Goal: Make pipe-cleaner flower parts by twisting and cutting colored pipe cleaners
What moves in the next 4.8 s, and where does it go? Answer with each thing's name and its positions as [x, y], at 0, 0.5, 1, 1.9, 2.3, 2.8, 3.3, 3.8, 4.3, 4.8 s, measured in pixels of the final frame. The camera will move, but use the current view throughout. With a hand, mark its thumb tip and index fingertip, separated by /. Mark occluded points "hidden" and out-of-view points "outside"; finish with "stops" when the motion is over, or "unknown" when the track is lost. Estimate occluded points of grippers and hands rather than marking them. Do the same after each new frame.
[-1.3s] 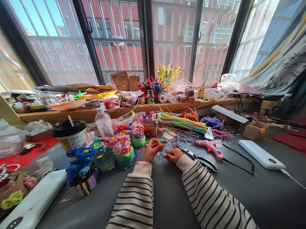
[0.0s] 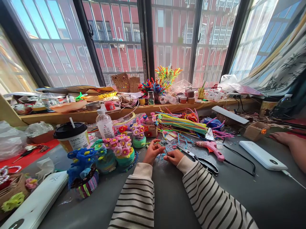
left hand: [165, 147]/[160, 141] [165, 148]/[161, 141] [166, 149]/[162, 143] [165, 148]/[163, 146] stops
right hand: [162, 157]/[171, 163] [162, 157]/[171, 163] [163, 156]/[170, 164] [166, 153]/[170, 162] [165, 153]/[170, 161] stops

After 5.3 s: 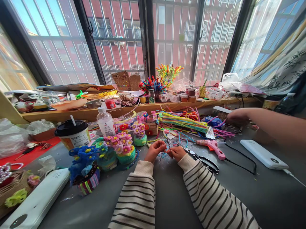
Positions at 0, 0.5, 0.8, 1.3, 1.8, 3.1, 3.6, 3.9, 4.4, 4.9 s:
right hand: [165, 149]/[172, 159] [165, 151]/[173, 155] [168, 149]/[176, 150] [170, 146]/[177, 147] [173, 145]/[177, 148] [165, 149]/[167, 159] [165, 149]/[168, 159] stops

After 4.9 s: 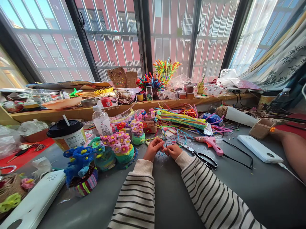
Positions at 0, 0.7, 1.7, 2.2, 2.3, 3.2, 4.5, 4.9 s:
small blue pipe-cleaner flower: [163, 146] [163, 146] [163, 146] [163, 146] [163, 146] [156, 140] [141, 130] [146, 122]
left hand: [164, 142]/[162, 144] [164, 142]/[162, 143] [164, 142]/[162, 143] [164, 142]/[162, 144] [164, 142]/[162, 144] [156, 138]/[156, 140] [145, 134]/[144, 135] [146, 125]/[146, 125]
right hand: [163, 148]/[168, 157] [163, 147]/[169, 156] [164, 147]/[169, 157] [164, 146]/[169, 157] [164, 146]/[169, 156] [162, 146]/[170, 157] [165, 146]/[166, 149] [164, 147]/[165, 150]

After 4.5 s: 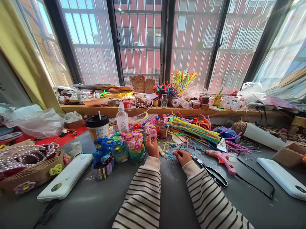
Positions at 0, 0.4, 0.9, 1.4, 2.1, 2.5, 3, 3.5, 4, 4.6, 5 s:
small silver scissors: [179, 151] [178, 150] [178, 150] [177, 150] [173, 151] [173, 152] [172, 152] [172, 152] [172, 152] [180, 150] [174, 154]
small blue pipe-cleaner flower: [153, 132] [159, 125] [160, 120] [160, 120] [159, 120] [159, 119] stops
left hand: [157, 136]/[156, 137] [159, 128]/[159, 129] [160, 121]/[160, 121] [162, 125]/[163, 125] [161, 124]/[161, 122] [161, 122]/[162, 121] [160, 122]/[161, 122] [160, 123]/[159, 123] [161, 123]/[159, 123] [163, 135]/[164, 135] [175, 147]/[174, 148]
right hand: [174, 152]/[174, 155] [173, 152]/[173, 155] [173, 152]/[173, 155] [173, 152]/[172, 155] [170, 153]/[170, 160] [170, 154]/[170, 160] [169, 155]/[170, 161] [169, 155]/[169, 160] [169, 155]/[170, 161] [177, 152]/[178, 156] [172, 155]/[174, 158]

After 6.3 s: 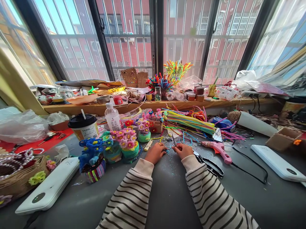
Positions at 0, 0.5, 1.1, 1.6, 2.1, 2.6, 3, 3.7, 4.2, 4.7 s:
small silver scissors: [175, 143] [176, 144] [182, 146] [184, 146] [184, 147] [183, 146] [184, 146] [184, 142] [183, 143] [176, 148]
left hand: [166, 153]/[168, 150] [162, 150]/[164, 149] [169, 145]/[171, 144] [169, 142]/[175, 138] [163, 153]/[163, 144] [171, 155]/[172, 146] [171, 153]/[169, 142] [173, 153]/[173, 144] [167, 144]/[170, 139] [162, 137]/[161, 138]
right hand: [173, 147]/[176, 151] [173, 147]/[177, 154] [174, 151]/[178, 160] [172, 154]/[178, 163] [171, 156]/[177, 164] [173, 154]/[180, 165] [177, 149]/[181, 161] [180, 144]/[182, 155] [179, 145]/[181, 155] [179, 151]/[180, 151]

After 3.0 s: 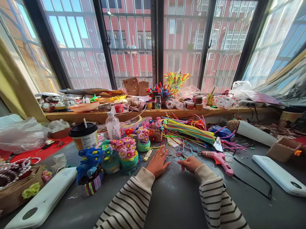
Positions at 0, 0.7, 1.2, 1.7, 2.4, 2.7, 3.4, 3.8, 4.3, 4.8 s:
small silver scissors: [185, 156] [184, 152] [184, 153] [177, 158] hidden hidden [176, 157] stops
bundle of yellow, green and blue pipe cleaners: [190, 130] [190, 130] [190, 130] [190, 130] [190, 130] [190, 130] [190, 129] [190, 127] [197, 116] [192, 130]
left hand: [171, 164]/[169, 151] [174, 164]/[173, 153] [168, 154]/[170, 148] [163, 147]/[161, 148] [151, 140]/[162, 142] [153, 140]/[165, 141] [162, 146]/[160, 146] [159, 144]/[161, 146] [158, 144]/[158, 151] [158, 144]/[157, 148]
right hand: [177, 160]/[182, 172] [180, 154]/[183, 166] [180, 155]/[182, 166] [180, 161]/[181, 161] [161, 150]/[166, 140] [160, 151]/[163, 140] [185, 132]/[187, 128] [191, 130]/[189, 125] [200, 118]/[199, 112] [195, 134]/[192, 129]

